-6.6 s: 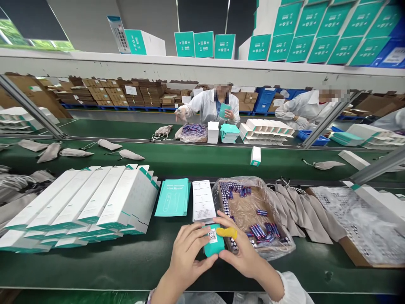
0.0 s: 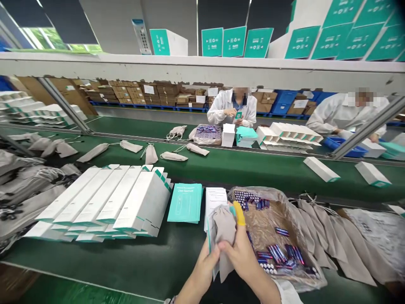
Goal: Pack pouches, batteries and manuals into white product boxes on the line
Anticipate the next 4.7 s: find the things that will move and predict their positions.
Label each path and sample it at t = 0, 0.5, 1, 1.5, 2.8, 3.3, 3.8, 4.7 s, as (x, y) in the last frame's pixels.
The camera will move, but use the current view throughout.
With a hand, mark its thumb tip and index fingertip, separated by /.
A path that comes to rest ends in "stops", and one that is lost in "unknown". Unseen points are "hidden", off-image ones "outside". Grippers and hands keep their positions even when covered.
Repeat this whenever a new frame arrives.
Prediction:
white and teal product box: hidden hidden hidden hidden hidden (37, 236) (103, 238) (232, 238)
teal user manual: (212, 234) (223, 229) (244, 219) (241, 220) hidden hidden (249, 217) (258, 205)
white instruction leaflet: (215, 230) (224, 237) (233, 245) (229, 246) hidden hidden (235, 249) hidden
grey drawstring pouch: (224, 234) (233, 229) (256, 218) (253, 222) hidden hidden (261, 217) (275, 205)
left hand: (223, 247)/(222, 222) (236, 244)/(222, 213) (223, 249)/(227, 238) (218, 243)/(223, 246) unknown
right hand: (219, 237)/(231, 206) (221, 244)/(226, 214) (246, 210)/(245, 204) (243, 213)/(242, 207) unknown

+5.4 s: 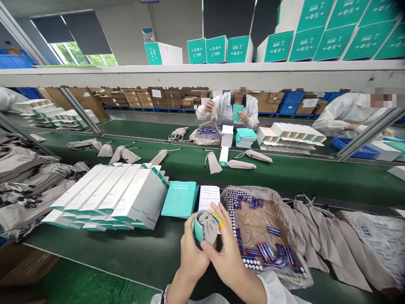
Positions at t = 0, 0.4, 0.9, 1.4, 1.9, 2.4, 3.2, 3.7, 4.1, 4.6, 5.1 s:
white and teal product box: (204, 236) (199, 242) (199, 246) (208, 242) (216, 235) (217, 235) (213, 233) (216, 239) (216, 239) (225, 240) (253, 164)
teal user manual: (199, 229) (193, 244) hidden hidden hidden hidden hidden hidden hidden hidden hidden
grey drawstring pouch: (209, 227) (199, 242) (205, 240) (210, 239) (215, 238) (216, 236) hidden hidden hidden hidden hidden
blue and purple batteries: hidden hidden hidden hidden (263, 248) (219, 243) hidden hidden hidden hidden hidden
left hand: (212, 233)/(197, 214) (213, 250)/(198, 224) (213, 259)/(199, 229) unknown
right hand: (203, 238)/(211, 209) (204, 250)/(201, 238) (195, 278)/(196, 254) (222, 252)/(216, 240) (269, 250)/(263, 242) (229, 244)/(224, 239) (223, 235)/(218, 221) (226, 249)/(219, 234) (227, 250)/(217, 242) (239, 239)/(233, 228) (257, 154)/(257, 154)

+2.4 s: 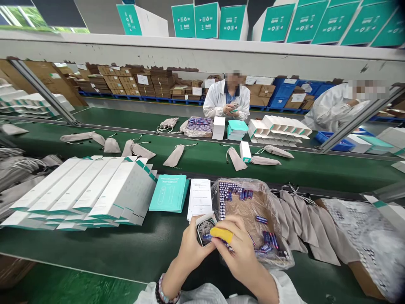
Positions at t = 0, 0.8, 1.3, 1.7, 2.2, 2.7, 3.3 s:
white and teal product box: (206, 231) (204, 229) (206, 234) (205, 234) (215, 236) (245, 156) (329, 158)
teal user manual: (168, 193) (168, 193) (168, 193) (168, 193) (168, 193) (171, 193) (157, 202)
left hand: (217, 238)/(208, 217) (204, 231)/(207, 219) (206, 247)/(211, 239) (203, 246)/(208, 244) (183, 237)/(187, 226) (165, 193)/(160, 184) (149, 208)/(148, 195)
right hand: (219, 237)/(213, 233) (213, 228)/(208, 214) (215, 242)/(208, 228) (217, 243)/(207, 236) (229, 231)/(224, 222) (248, 147)/(248, 146) (203, 226)/(200, 221)

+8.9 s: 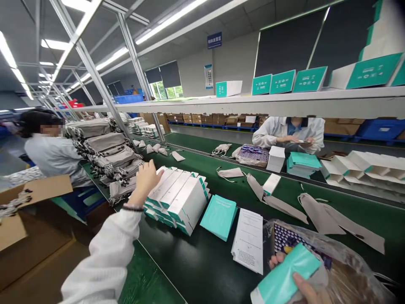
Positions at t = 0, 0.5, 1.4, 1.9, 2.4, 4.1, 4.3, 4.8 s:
white and teal product box: (158, 180) (184, 204) (262, 276) (256, 269) (251, 272) hidden hidden (229, 258)
teal user manual: (288, 274) (285, 269) (278, 255) (251, 264) hidden hidden hidden hidden
grey drawstring pouch: (315, 277) (310, 272) (299, 260) (261, 262) hidden hidden hidden (230, 263)

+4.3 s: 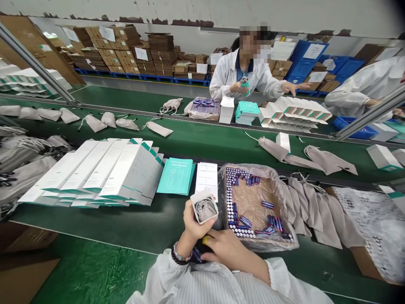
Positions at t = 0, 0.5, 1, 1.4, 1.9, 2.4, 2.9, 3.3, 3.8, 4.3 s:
white and teal product box: hidden (187, 214) (215, 222) (217, 220) (222, 227) (219, 223) (220, 223) (216, 223) (241, 169) (261, 139)
grey drawstring pouch: hidden (189, 217) (213, 218) (217, 217) hidden hidden hidden hidden hidden hidden
blue and purple batteries: (197, 254) (203, 247) (215, 227) (217, 226) hidden hidden hidden hidden hidden hidden
right hand: (202, 258)/(207, 247) (211, 245)/(208, 241) (219, 224)/(223, 203) (217, 219)/(216, 201) (227, 219)/(221, 209) (226, 236)/(218, 220) (227, 235)/(216, 225) (228, 238)/(215, 226) (263, 160)/(273, 146) (257, 142)/(261, 140)

